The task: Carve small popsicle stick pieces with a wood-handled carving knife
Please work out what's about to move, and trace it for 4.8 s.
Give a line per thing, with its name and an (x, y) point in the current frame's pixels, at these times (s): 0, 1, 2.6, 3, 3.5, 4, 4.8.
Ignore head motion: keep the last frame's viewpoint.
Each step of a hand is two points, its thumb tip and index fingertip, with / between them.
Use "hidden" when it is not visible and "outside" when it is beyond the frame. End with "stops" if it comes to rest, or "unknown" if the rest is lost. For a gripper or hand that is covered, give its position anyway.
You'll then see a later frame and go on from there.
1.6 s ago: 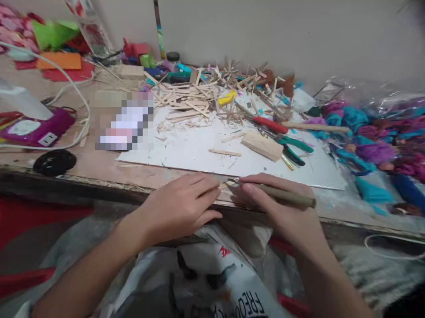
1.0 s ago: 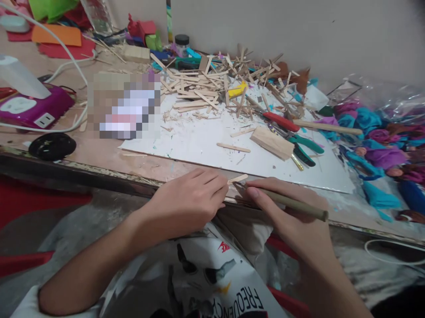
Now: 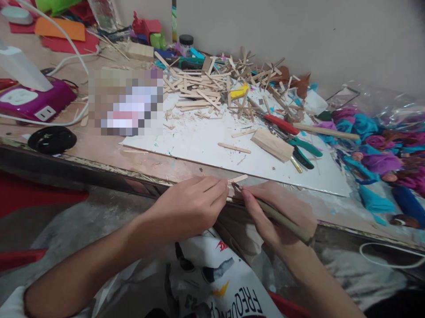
wood-handled carving knife: (274, 214) (291, 205) (279, 208) (271, 215) stops
left hand: (219, 196)/(226, 189) (215, 180)/(216, 191) (208, 181)/(219, 190) (207, 192)/(221, 192) (206, 188)/(218, 194) (205, 188)/(216, 197) (209, 187)/(214, 199)
right hand: (245, 192)/(237, 197) (260, 190)/(253, 188) (252, 197)/(245, 196) (253, 208)/(240, 197) (255, 207)/(243, 201) (252, 203)/(239, 194) (248, 198)/(236, 193)

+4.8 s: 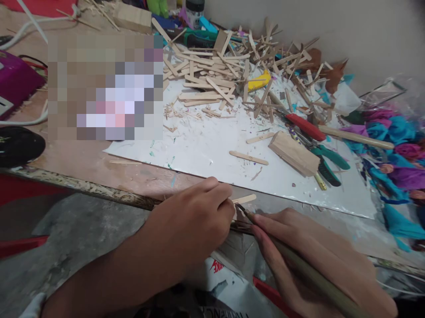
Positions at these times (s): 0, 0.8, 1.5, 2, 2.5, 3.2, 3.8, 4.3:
wood-handled carving knife: (299, 265) (320, 234) (325, 221) (298, 212) (296, 212) (290, 179) (263, 170) (258, 169)
small popsicle stick piece: (244, 200) (242, 198) (245, 206) (243, 206) (243, 208) (246, 208) (244, 206) (243, 207)
left hand: (215, 207)/(221, 223) (209, 201)/(219, 220) (212, 196)/(222, 221) (211, 200)/(222, 220) (212, 197)/(225, 219) (214, 197)/(223, 218) (217, 201)/(219, 220) (212, 199)/(218, 219)
right hand: (265, 231)/(251, 226) (273, 211)/(269, 204) (274, 201)/(275, 208) (275, 209)/(266, 207) (272, 211)/(266, 205) (274, 186)/(262, 192) (248, 180)/(247, 191) (236, 194)/(240, 195)

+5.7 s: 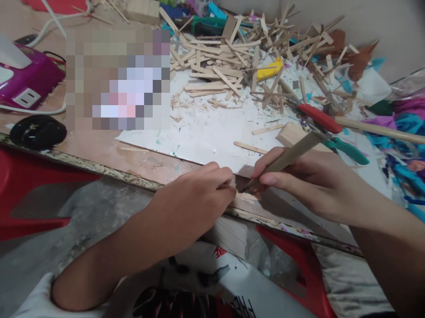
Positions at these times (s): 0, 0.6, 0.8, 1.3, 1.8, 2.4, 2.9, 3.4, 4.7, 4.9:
wood-handled carving knife: (279, 163) (253, 155) (247, 154) (258, 157) (277, 158) (273, 155) (272, 154) (263, 155) hidden (311, 247)
left hand: (216, 188)/(221, 209) (207, 189)/(218, 209) (208, 189)/(218, 210) (211, 188)/(218, 210) (217, 185)/(226, 205) (221, 189)/(231, 204) (217, 188)/(228, 205) (213, 186)/(228, 209) (221, 193)/(228, 210) (221, 191)/(230, 207)
right hand: (255, 177)/(251, 185) (240, 172)/(244, 179) (235, 173)/(245, 182) (252, 166)/(246, 175) (260, 166)/(255, 176) (255, 165)/(253, 172) (256, 165)/(254, 177) (243, 172)/(242, 177) unknown

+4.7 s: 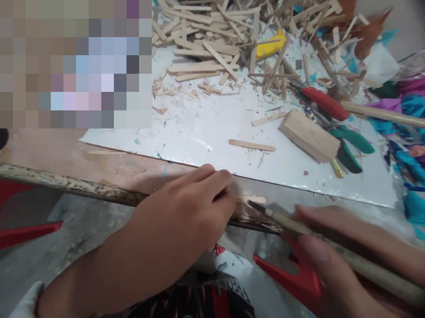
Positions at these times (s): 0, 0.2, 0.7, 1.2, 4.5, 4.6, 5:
wood-handled carving knife: hidden (325, 260) (324, 265) (322, 263) hidden (336, 267) (311, 262)
left hand: (218, 198)/(227, 216) (218, 196)/(229, 213) (215, 203)/(222, 219) (213, 202)/(224, 218) (201, 201)/(226, 214) (202, 201)/(226, 214) (209, 200)/(225, 213)

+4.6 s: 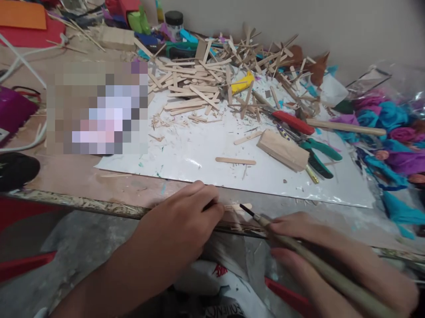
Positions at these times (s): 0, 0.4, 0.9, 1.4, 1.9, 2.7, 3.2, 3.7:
wood-handled carving knife: (309, 261) (290, 258) (285, 259) (280, 260) (286, 215) (291, 255) (269, 277) (270, 275)
left hand: (196, 212)/(218, 223) (203, 211)/(217, 222) (208, 215)/(218, 226) (211, 217)/(219, 227) (205, 212)/(210, 236) (200, 213)/(213, 233) (211, 214)/(216, 231) (208, 215)/(214, 234)
right hand: (278, 242)/(275, 234) (253, 253)/(251, 232) (263, 244)/(242, 228) (251, 236)/(232, 230) (233, 214)/(235, 226) (243, 228)/(234, 229) (246, 238)/(231, 231) (254, 238)/(237, 226)

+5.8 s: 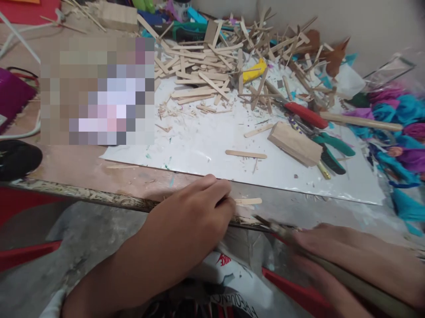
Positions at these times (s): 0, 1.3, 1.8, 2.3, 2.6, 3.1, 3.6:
wood-handled carving knife: (325, 263) (275, 269) (286, 259) (305, 240) (315, 230) (320, 225) hidden
left hand: (214, 208)/(228, 216) (217, 204)/(227, 221) (214, 204)/(225, 223) (205, 209)/(225, 221) (208, 207)/(226, 218) (220, 197)/(225, 219) (230, 196)/(229, 219)
right hand: (294, 264)/(280, 245) (248, 230)/(237, 230) (257, 222)/(247, 234) unknown

